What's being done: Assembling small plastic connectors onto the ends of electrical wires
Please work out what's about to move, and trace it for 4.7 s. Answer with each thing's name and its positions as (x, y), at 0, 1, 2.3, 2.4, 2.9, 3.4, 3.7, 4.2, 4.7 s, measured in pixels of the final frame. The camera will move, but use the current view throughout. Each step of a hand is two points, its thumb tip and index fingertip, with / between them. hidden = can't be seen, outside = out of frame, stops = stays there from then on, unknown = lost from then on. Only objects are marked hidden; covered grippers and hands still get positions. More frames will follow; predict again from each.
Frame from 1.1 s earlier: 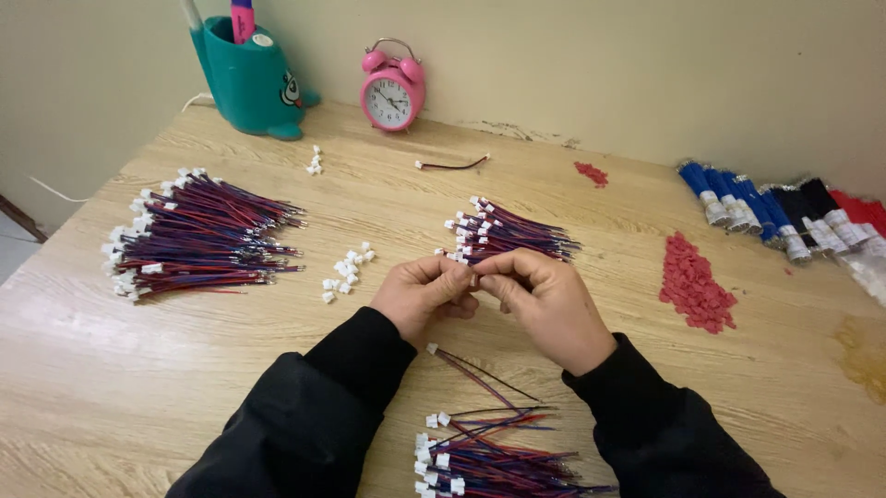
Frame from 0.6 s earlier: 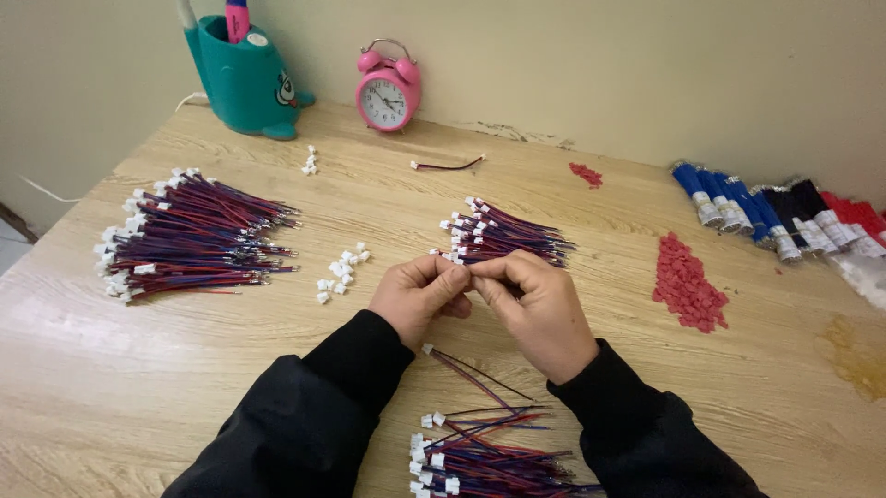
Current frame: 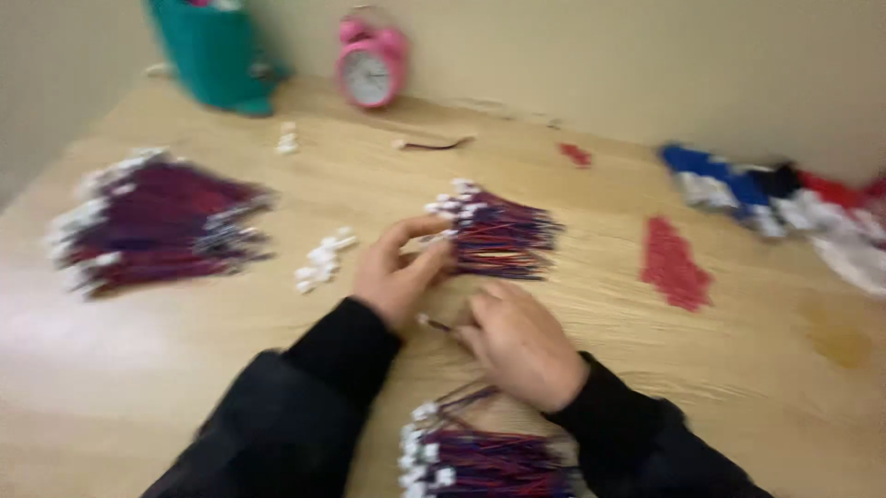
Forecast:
red, blue and black wire set with white connector: (457, 332) (505, 256) (498, 257) (495, 260) (465, 251) (470, 250) (467, 253) (476, 253) (491, 264)
small red plastic clip: hidden hidden (583, 277) (552, 277) (443, 242) (448, 243) (446, 250) (453, 249) hidden
left hand: (449, 246)/(445, 223) (452, 261)/(459, 249) (455, 252)/(459, 246) (456, 250)/(459, 246) (443, 239)/(441, 223) (444, 240)/(449, 243) (446, 242)/(450, 258) (450, 246)/(452, 259) (471, 266)/(468, 267)
right hand: (452, 331)/(471, 327) (655, 286)/(649, 278) (584, 290)/(578, 265) (551, 290)/(548, 262) (445, 255)/(441, 246) (451, 255)/(444, 240) (449, 255)/(445, 237) (459, 256)/(450, 242) (468, 268)/(468, 256)

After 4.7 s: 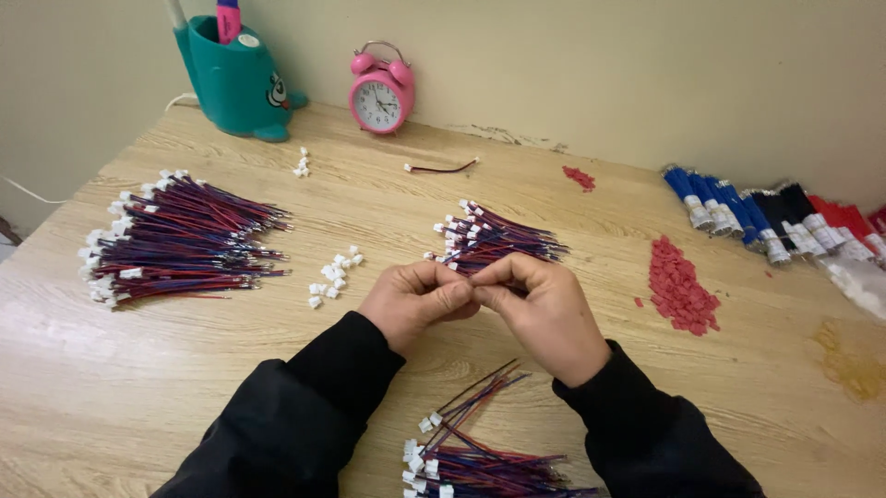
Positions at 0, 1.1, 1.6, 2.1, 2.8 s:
red, blue and black wire set with white connector: hidden (463, 420) (494, 316) (503, 314) (513, 300)
small red plastic clip: (638, 302) (638, 302) (638, 302) (640, 302) (584, 278)
left hand: (474, 288)/(471, 289) (465, 279)/(467, 266) (478, 309)/(479, 293) (467, 297)/(472, 284) (466, 284)/(471, 279)
right hand: (471, 290)/(470, 279) (451, 423)/(463, 413) (506, 331)/(504, 325) (643, 305)/(649, 302) (587, 287)/(587, 279)

